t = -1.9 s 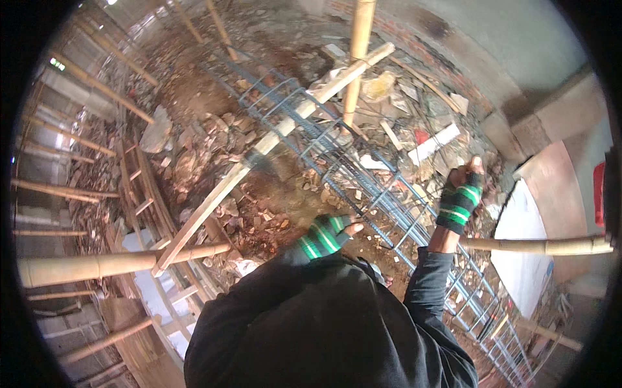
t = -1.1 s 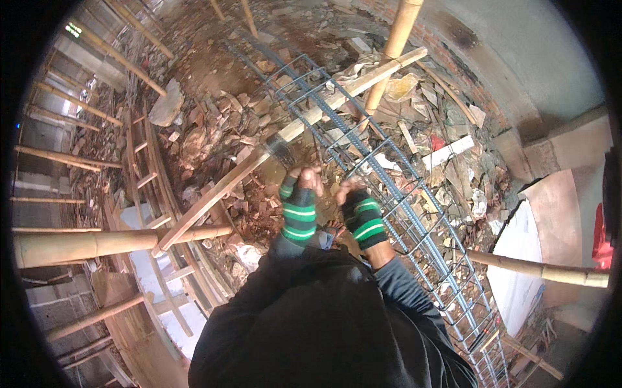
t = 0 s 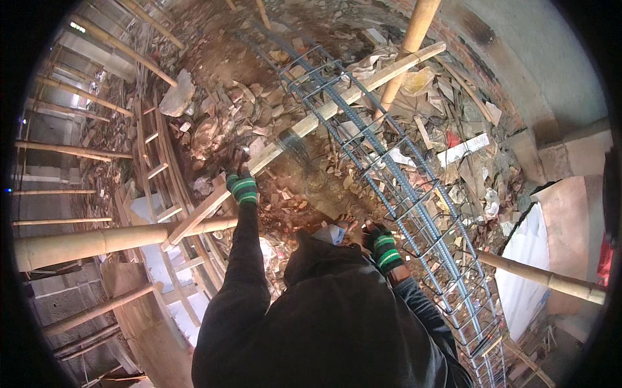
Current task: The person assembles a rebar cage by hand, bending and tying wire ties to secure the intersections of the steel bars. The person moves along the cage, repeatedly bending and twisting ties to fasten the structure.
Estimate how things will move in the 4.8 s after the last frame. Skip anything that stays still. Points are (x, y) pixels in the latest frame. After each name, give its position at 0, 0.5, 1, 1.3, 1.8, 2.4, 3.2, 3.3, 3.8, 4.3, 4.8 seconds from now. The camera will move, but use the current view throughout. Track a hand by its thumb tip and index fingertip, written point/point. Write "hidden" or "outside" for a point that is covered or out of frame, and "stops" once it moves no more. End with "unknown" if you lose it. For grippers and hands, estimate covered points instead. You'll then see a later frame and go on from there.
bunch of thin tie wires: hidden hidden hidden hidden hidden (493, 370) (499, 366) (481, 384) (451, 369) (438, 345) (358, 301)
left hand: (245, 165)/(242, 168) (295, 190)/(281, 182) (477, 256)/(485, 249) (476, 333)/(479, 331) (475, 365)/(478, 364) (496, 369)/(491, 365) (500, 369)/(494, 370) (483, 386)/(477, 385) (459, 364)/(454, 363) (440, 352)/(434, 345) (365, 308)/(358, 303)
right hand: (367, 220)/(366, 224) (367, 248)/(370, 238) (435, 318)/(431, 313) (429, 358)/(426, 353) (425, 370)/(422, 365) outside outside outside (447, 380)/(446, 375) (439, 350)/(437, 348) (370, 308)/(372, 301)

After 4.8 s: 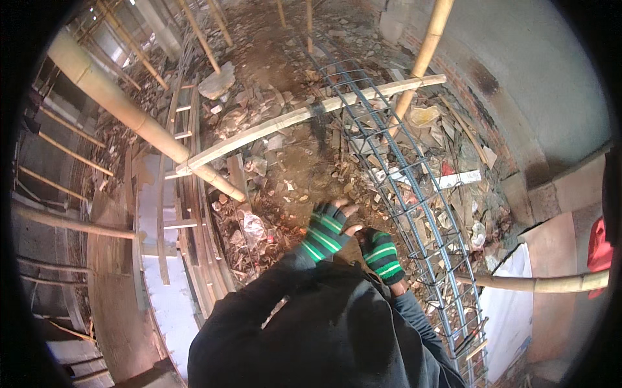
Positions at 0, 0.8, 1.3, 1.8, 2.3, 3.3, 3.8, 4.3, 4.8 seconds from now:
bunch of thin tie wires: (352, 221) (341, 180) (326, 151) (313, 129) (298, 136) (213, 155) (234, 148) hidden hidden
left hand: (359, 224)/(352, 217) (333, 170)/(336, 169) (315, 133)/(325, 137) (298, 112)/(309, 116) (300, 125)/(309, 128) (215, 147)/(218, 149) (244, 145)/(232, 142) (256, 129)/(240, 129) (304, 70)/(307, 81)
right hand: (361, 236)/(363, 233) (353, 185)/(351, 184) (377, 152)/(370, 158) (347, 142)/(347, 138) (338, 142)/(340, 144) (354, 126)/(354, 130) (330, 124)/(332, 130) (346, 135)/(346, 138) (361, 140)/(359, 136)

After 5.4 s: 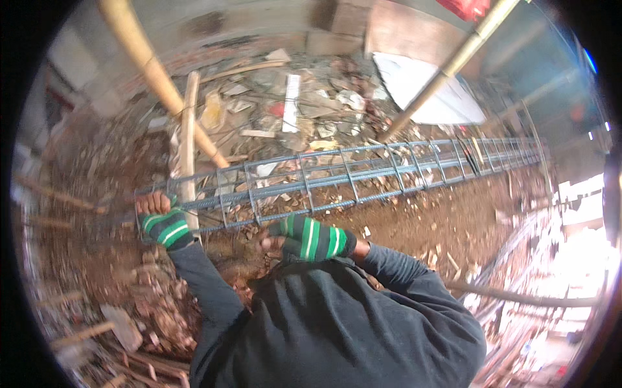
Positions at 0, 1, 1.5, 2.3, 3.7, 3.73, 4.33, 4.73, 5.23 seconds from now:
small wooden block: (477, 150) (477, 150) (477, 150) (477, 150) (472, 150) (472, 147) (431, 144) stops
left hand: (139, 198)/(149, 210) (398, 167)/(403, 182) (396, 179)/(393, 174) (395, 170)/(390, 163) (420, 179)/(416, 177) (419, 179)/(415, 177) (421, 177)/(416, 174) (418, 174)/(413, 170) (419, 164)/(413, 159)
right hand: (283, 250)/(271, 244) (414, 191)/(410, 188) (430, 206)/(427, 207) (465, 197)/(462, 197) (470, 160)/(475, 161) (471, 159)/(475, 160) (436, 141)/(436, 137) stops

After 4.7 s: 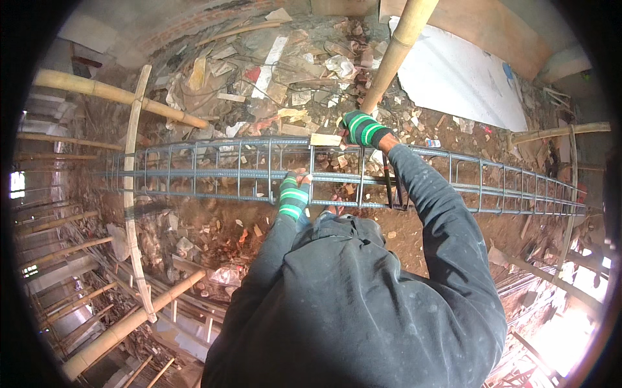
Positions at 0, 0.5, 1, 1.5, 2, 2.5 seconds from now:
small wooden block: (327, 140) (330, 141) (332, 143) (330, 132) (428, 148) (426, 160)
left hand: (309, 178)/(304, 172) (312, 165)/(307, 158) (311, 164)/(311, 153) (314, 161)/(312, 156) (312, 164)/(309, 157) (311, 167)/(308, 158)
right hand: (346, 140)/(351, 132) (349, 143)/(354, 135) (348, 147)/(355, 137) (350, 137)/(355, 131) (428, 167)/(440, 166) (425, 174)/(435, 175)

